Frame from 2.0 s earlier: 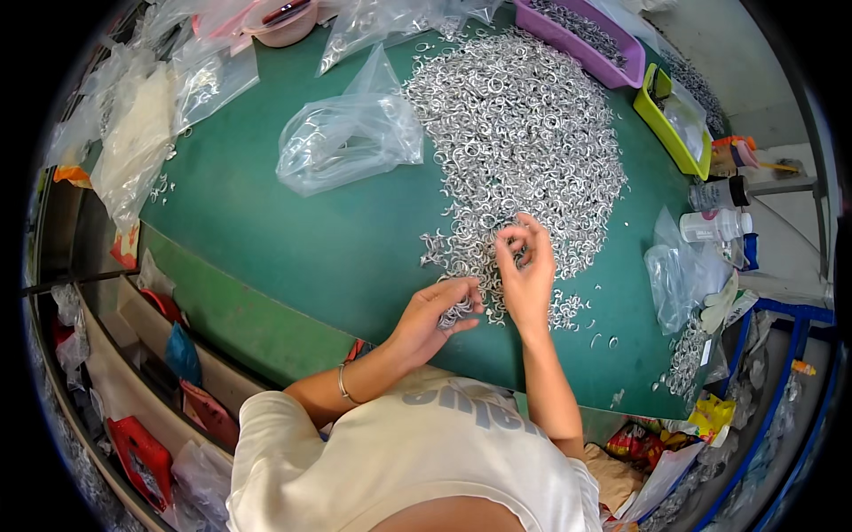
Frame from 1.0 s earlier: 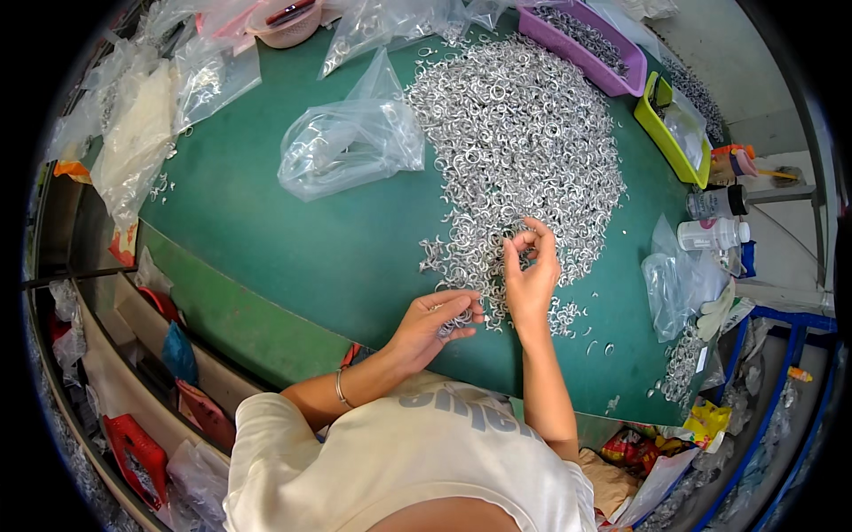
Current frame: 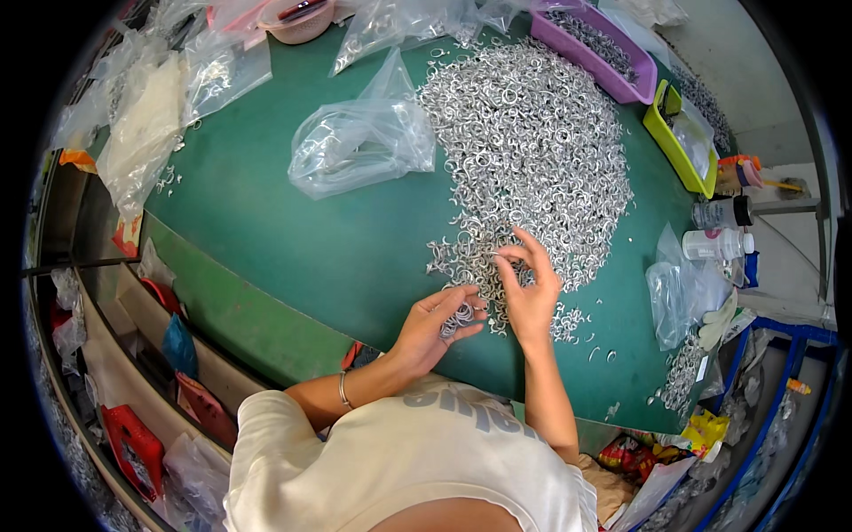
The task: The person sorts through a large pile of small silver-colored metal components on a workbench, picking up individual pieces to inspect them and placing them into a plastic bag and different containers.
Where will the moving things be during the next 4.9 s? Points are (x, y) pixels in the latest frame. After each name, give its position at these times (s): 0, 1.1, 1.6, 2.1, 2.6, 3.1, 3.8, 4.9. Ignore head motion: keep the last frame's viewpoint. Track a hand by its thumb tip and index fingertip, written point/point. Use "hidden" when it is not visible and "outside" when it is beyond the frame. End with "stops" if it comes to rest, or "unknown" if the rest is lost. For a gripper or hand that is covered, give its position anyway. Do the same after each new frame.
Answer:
clear plastic bag: (362, 141) (335, 114) (333, 115) (327, 115) (310, 119) (326, 110) (315, 95) (349, 166)
handful of silver metal rings: (458, 318) (347, 144) (335, 145) (324, 139) (295, 145) hidden hidden hidden
left hand: (461, 295)/(476, 292) (324, 127)/(326, 121) (314, 119)/(327, 119) (321, 127)/(314, 119) (297, 130)/(303, 121) (321, 120)/(331, 115) (236, 66)/(231, 58) (473, 290)/(476, 245)
right hand: (499, 258)/(516, 230) (496, 271)/(505, 248) (498, 271)/(506, 248) (457, 243)/(471, 205) (356, 141)/(359, 107) (347, 144)/(357, 92) (410, 134)/(422, 100) (500, 327)/(508, 293)

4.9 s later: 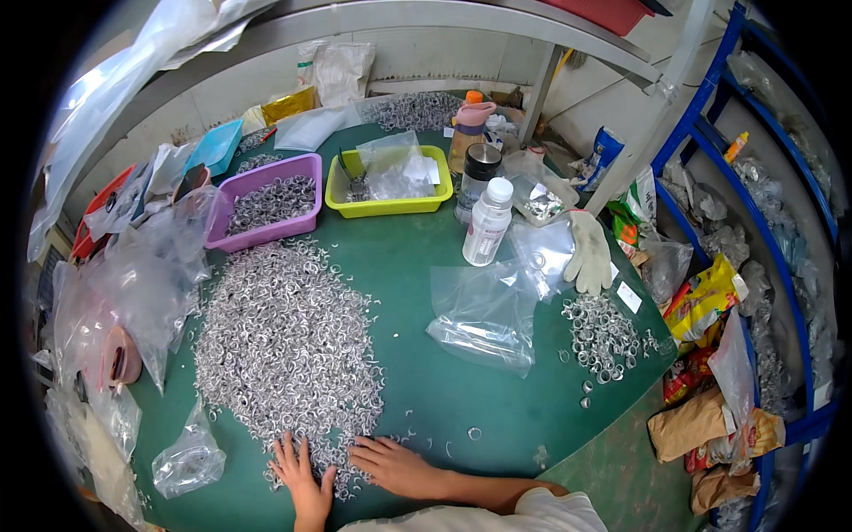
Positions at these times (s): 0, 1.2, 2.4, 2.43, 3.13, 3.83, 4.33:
left hand: (333, 471)/(305, 443) (326, 467)/(315, 448) (320, 464)/(315, 446) (324, 467)/(319, 447) (328, 478)/(333, 473) (338, 459)/(330, 454) (338, 462)/(333, 454)
right hand: (372, 481)/(351, 457) (338, 441)/(321, 416) (347, 449)/(341, 426) (348, 451)/(340, 432) (352, 447)/(338, 426) (351, 442)/(334, 424) (356, 440)/(339, 424)

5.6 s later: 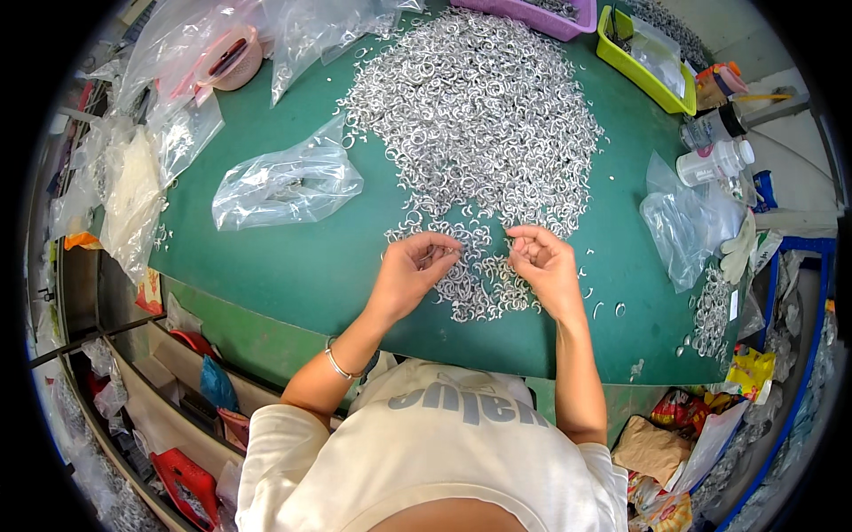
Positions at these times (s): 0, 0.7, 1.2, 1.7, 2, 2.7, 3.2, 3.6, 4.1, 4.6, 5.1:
small bunch of curved metal pieces: (522, 250) (528, 255) (533, 258) (518, 270) (506, 273) (508, 277) (510, 282) (504, 288) (511, 292) stops
left hand: (454, 259)/(457, 247) (432, 244)/(428, 229) (462, 233)/(462, 226) (478, 268)/(492, 245) (485, 290)/(511, 251) (476, 286)/(483, 265) (494, 307)/(504, 294) (494, 310)/(500, 302) (408, 260)/(411, 254) (453, 289)/(460, 274) (456, 294)/(465, 281)
right hand: (509, 257)/(507, 234) (496, 278)/(490, 251) (533, 259)/(527, 237) (546, 253)/(519, 241) (537, 254)/(509, 242) (540, 259)/(512, 245) (536, 266)/(508, 254) (523, 276)/(505, 264) (541, 267)/(529, 275) (495, 286)/(498, 277) (491, 288)/(493, 268)

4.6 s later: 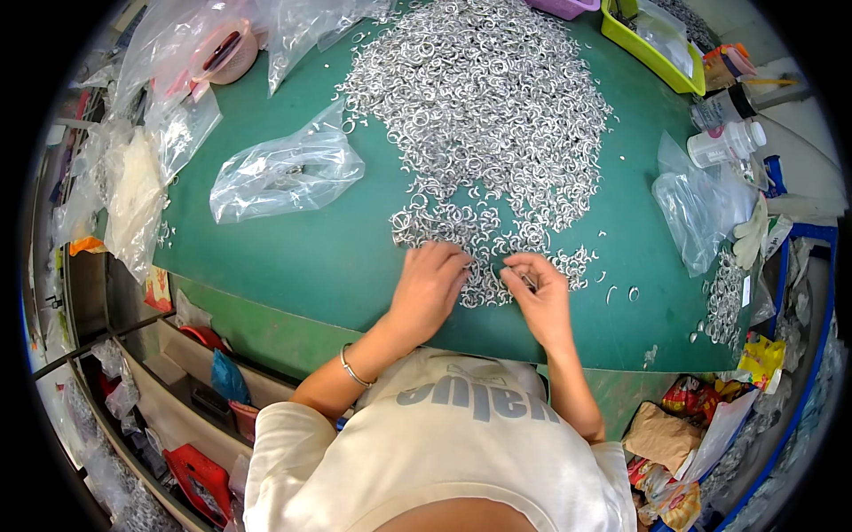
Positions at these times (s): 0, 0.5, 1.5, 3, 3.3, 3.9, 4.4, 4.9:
small bunch of curved metal pieces: (528, 279) (524, 277) hidden (659, 303) stops
left hand: (461, 275)/(468, 258) (464, 279)/(473, 265) (461, 285)/(468, 276) (589, 266)/(607, 245) (570, 297)/(589, 285) (385, 227)/(392, 205) (328, 208)/(285, 191) (462, 273)/(469, 264)
right hand: (505, 270)/(508, 261) (501, 272)/(502, 251) (543, 273)/(535, 262) (646, 301)/(660, 288) (618, 295)/(630, 281) (584, 291)/(584, 278) (568, 287)/(574, 271) (546, 251)/(551, 236)

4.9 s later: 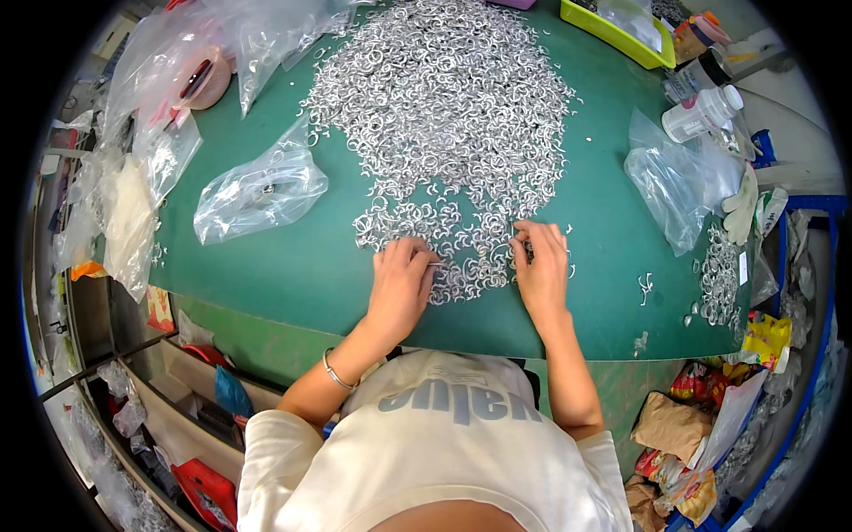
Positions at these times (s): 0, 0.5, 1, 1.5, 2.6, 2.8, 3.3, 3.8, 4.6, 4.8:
small bunch of silver rings and arcs: hidden (460, 262) (473, 283) (478, 286) (490, 282) (489, 279) (490, 278) (481, 287) (467, 300) (466, 301)
left hand: (431, 271)/(437, 261) (461, 264)/(468, 263) (477, 288)/(491, 278) (472, 294)/(497, 264) (466, 290)/(504, 255) (456, 272)/(503, 250) (468, 265)/(498, 258) (457, 279)/(469, 262) (471, 286)/(485, 276) (471, 287)/(485, 277)
right hand: (516, 242)/(519, 226) (510, 289)/(512, 265) (536, 272)/(551, 251) (531, 273)/(539, 254) (510, 293)/(520, 274) (495, 306)/(499, 278) (532, 296)/(532, 282) (646, 303)/(657, 296) (635, 298)/(650, 285) (640, 301)/(653, 290)

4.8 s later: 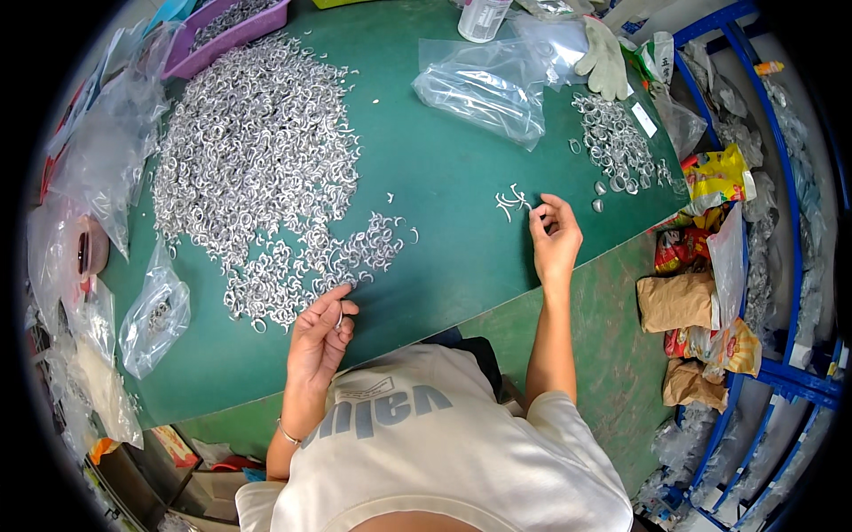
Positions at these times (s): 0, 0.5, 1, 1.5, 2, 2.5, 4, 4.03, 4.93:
small bunch of silver rings and arcs: (338, 317) (338, 308) (340, 309) (384, 289) (379, 289) (371, 302) (357, 226) (360, 233) (391, 277)
curved silver metal piece: hidden (530, 206) (532, 200) (429, 276) (427, 281) (422, 287) (540, 224) (545, 223) (515, 189)
left hand: (333, 303)/(345, 286) (340, 307)/(346, 285) (342, 308)/(350, 286) (414, 289)/(419, 278) (407, 289)/(409, 274) (405, 304)/(406, 294) (360, 206)/(371, 188) (366, 218)/(377, 198) (404, 276)/(417, 252)
right hand: (532, 216)/(541, 197) (524, 210)/(537, 186) (526, 212)/(545, 184) (440, 291)/(434, 239) (436, 280)/(430, 236) (426, 295)/(434, 245) (535, 229)/(541, 219) (539, 231)/(546, 219) (520, 211)/(526, 188)

